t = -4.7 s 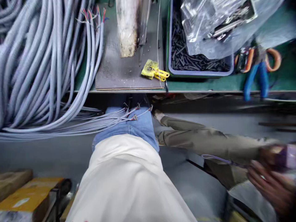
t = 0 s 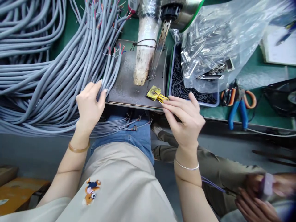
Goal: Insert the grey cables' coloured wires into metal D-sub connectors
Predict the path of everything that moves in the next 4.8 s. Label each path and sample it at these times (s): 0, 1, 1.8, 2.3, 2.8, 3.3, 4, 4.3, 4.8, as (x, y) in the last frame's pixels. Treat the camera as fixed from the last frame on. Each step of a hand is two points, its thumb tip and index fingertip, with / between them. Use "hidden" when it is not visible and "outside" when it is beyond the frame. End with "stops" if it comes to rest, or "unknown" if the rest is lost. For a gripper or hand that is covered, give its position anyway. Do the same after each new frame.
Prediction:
grey cable with coloured wires: (100, 93) (158, 149) (136, 119) (138, 116) (140, 116) (139, 118) (139, 118) (139, 121) (135, 119)
left hand: (105, 91)/(104, 83) (164, 153)/(170, 149) (145, 118)/(144, 115) (146, 115)/(142, 118) (148, 119)/(143, 116) (148, 120)/(146, 118) (145, 118)/(145, 120) (148, 124)/(146, 121) (141, 114)/(141, 123)
right hand: (167, 110)/(162, 108) (238, 101)/(213, 105) (147, 111)/(146, 114) (157, 111)/(154, 111) (149, 112)/(149, 114) (148, 113)/(149, 114) (146, 114)/(147, 116) (147, 115)/(148, 117) (151, 114)/(147, 114)

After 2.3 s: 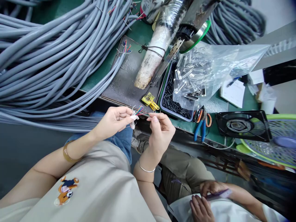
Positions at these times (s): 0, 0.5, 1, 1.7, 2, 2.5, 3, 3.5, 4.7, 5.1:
grey cable with coloured wires: (131, 117) (133, 118) (132, 119) (133, 119) (131, 122) (128, 120) (126, 123) (129, 121) stops
left hand: (141, 118)/(135, 120) (142, 122)/(137, 118) (141, 123)/(139, 121) (139, 121)/(138, 122) (141, 127)/(138, 123) (138, 117)/(133, 125) (136, 117)/(130, 127) (138, 120)/(133, 126) (138, 122)/(135, 115) (139, 122)/(135, 119)
right hand: (150, 116)/(147, 116) (143, 115)/(141, 117) (141, 116)/(142, 118) (139, 117)/(139, 118) (140, 118)/(141, 120) (144, 118)/(141, 117) (141, 115)/(140, 110) (145, 115)/(144, 120) (140, 119)/(141, 122) (142, 117)/(142, 121)

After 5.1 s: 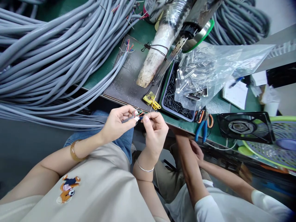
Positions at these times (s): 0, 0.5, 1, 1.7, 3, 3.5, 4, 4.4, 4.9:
grey cable with coloured wires: (131, 118) (133, 118) (131, 117) (121, 108) (137, 114) (135, 114) (133, 112) (131, 108) (135, 112)
metal D-sub connector: hidden hidden hidden hidden (152, 116) (148, 114) (146, 113) (151, 108) (146, 106)
left hand: (141, 121)/(136, 117) (143, 124)/(137, 121) (141, 119)/(134, 117) (132, 112)/(125, 114) (146, 117)/(137, 118) (145, 115)/(138, 115) (142, 113)/(136, 114) (140, 109)/(135, 108) (144, 115)/(135, 114)
right hand: (144, 116)/(144, 120) (142, 116)/(140, 119) (142, 117)/(139, 121) (189, 126)/(177, 128) (154, 117)/(154, 112) (152, 117)/(151, 112) (161, 117)/(162, 120) (155, 114)/(155, 115) (147, 113)/(147, 114)

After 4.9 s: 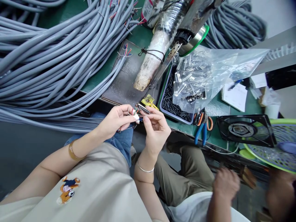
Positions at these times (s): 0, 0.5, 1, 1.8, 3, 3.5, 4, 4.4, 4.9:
grey cable with coloured wires: (133, 115) (132, 109) (133, 103) (135, 100) (136, 99) (136, 100) (136, 99) (135, 99) (134, 101)
metal D-sub connector: (143, 109) (143, 108) (144, 103) (146, 101) (147, 100) (147, 100) (148, 100) (147, 101) (145, 101)
left hand: (140, 118)/(132, 117) (140, 111)/(132, 111) (142, 104)/(133, 105) stops
right hand: (144, 116)/(144, 117) (146, 116)/(147, 120) (148, 112)/(148, 115) (149, 109)/(150, 113) (149, 108)/(150, 111) (149, 108)/(150, 110) (149, 107)/(150, 109) (149, 108)/(149, 110) (147, 109)/(147, 112)

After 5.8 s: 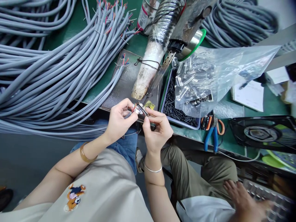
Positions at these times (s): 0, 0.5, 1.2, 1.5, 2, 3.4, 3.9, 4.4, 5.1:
grey cable with coloured wires: (132, 112) (132, 111) (131, 115) (131, 113) (131, 112) (136, 134) (130, 120) (134, 131) (134, 127)
metal D-sub connector: (143, 110) (144, 107) (142, 110) (142, 109) (143, 106) (160, 132) (139, 122) (141, 135) (143, 128)
left hand: (140, 113)/(134, 113) (140, 110)/(137, 111) (140, 113)/(137, 115) (139, 112)/(137, 113) (140, 109)/(138, 112) (150, 138)/(148, 135) (138, 125)/(132, 118) (142, 138)/(140, 131) (140, 133)/(140, 128)
right hand: (145, 117)/(145, 121) (145, 114)/(145, 116) (144, 116)/(145, 120) (144, 116)/(144, 119) (144, 112)/(144, 114) unknown

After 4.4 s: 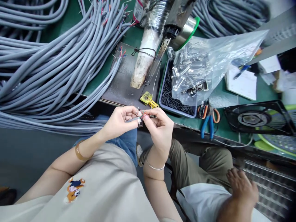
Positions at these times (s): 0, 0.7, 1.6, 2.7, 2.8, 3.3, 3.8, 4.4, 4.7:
grey cable with coloured wires: (134, 119) (134, 115) (134, 114) (134, 120) (134, 120) (134, 116) (134, 120) (133, 114) (123, 111)
metal D-sub connector: (141, 122) (142, 115) (141, 118) (142, 126) (142, 127) (142, 119) (141, 117) (141, 115) (137, 114)
left hand: (142, 125)/(140, 118) (140, 120)/(140, 116) (141, 118)/(140, 114) (143, 124)/(138, 123) (145, 125)/(138, 123) (142, 117)/(137, 118) (144, 124)/(141, 120) (142, 117)/(134, 115) (129, 109)/(127, 109)
right hand: (143, 115)/(141, 114) (137, 121)/(135, 121) (146, 117)/(145, 113) (139, 120)/(137, 117) (140, 118)/(138, 120) (150, 114)/(146, 115) (143, 119)/(141, 119) (146, 116)/(145, 111) (164, 119)/(165, 111)

